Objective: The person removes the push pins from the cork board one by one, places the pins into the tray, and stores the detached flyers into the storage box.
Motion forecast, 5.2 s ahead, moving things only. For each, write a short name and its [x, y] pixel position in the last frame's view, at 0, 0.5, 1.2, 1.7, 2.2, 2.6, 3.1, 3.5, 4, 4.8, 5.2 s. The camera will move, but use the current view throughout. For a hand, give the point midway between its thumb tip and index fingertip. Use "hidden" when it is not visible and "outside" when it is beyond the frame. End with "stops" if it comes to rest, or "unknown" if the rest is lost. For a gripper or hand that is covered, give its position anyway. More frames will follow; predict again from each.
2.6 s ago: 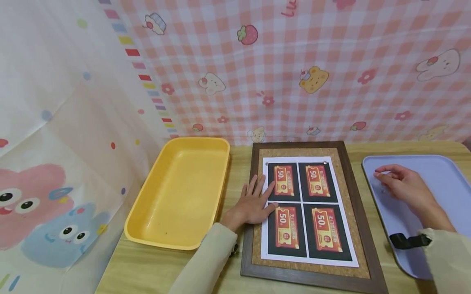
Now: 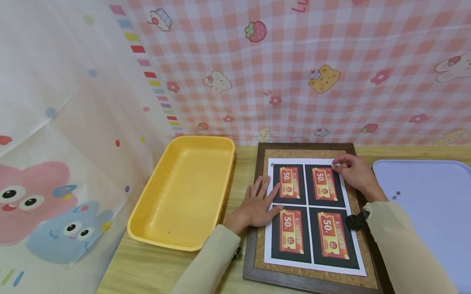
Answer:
right hand: [327, 163] [327, 164] [328, 165] [328, 165] [327, 164] [328, 163] [331, 162] [331, 161] [338, 163] [363, 164] [373, 167]

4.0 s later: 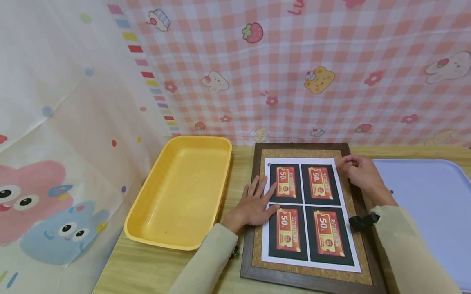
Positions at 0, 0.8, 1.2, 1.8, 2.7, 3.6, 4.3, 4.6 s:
right hand: [333, 162] [358, 163] [367, 166] [387, 173] [394, 182] [393, 186] stops

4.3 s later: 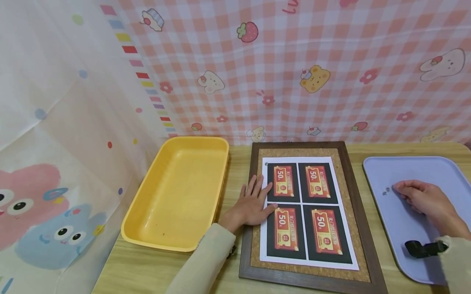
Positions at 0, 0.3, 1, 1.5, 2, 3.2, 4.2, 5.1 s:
small white pin remover: hidden hidden hidden hidden hidden [350, 160] [319, 160] [294, 160]
right hand: [388, 184] [387, 184] [388, 184] [387, 183] [386, 182] [337, 161] [308, 160] [285, 162]

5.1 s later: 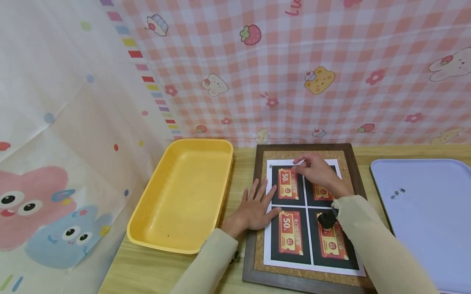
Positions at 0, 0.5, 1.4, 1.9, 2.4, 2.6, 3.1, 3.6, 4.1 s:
small white pin remover: [299, 163] [289, 162] [277, 165] [277, 164] [277, 165] hidden hidden hidden hidden
right hand: [290, 164] [281, 165] [270, 165] stops

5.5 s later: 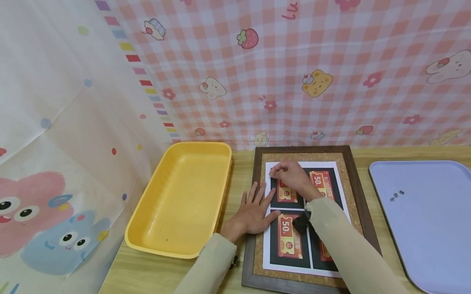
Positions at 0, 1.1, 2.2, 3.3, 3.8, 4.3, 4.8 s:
small white pin remover: hidden hidden hidden [320, 179] [329, 179] [338, 180] [357, 182]
right hand: [269, 172] [280, 175] [296, 178] [308, 179] [315, 179] [323, 179] [343, 180]

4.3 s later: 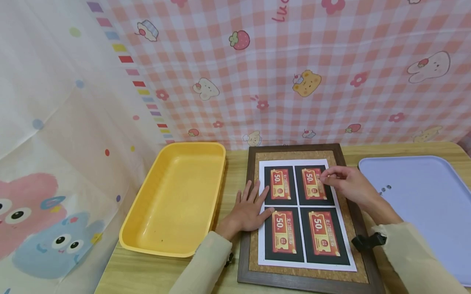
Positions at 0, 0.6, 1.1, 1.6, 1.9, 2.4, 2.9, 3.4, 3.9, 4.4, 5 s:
small white pin remover: [329, 176] [347, 178] [360, 179] [370, 180] [381, 180] [401, 183] [402, 186] [400, 187] stops
right hand: [315, 175] [334, 177] [345, 179] [355, 179] [364, 179] [382, 179] [388, 184] stops

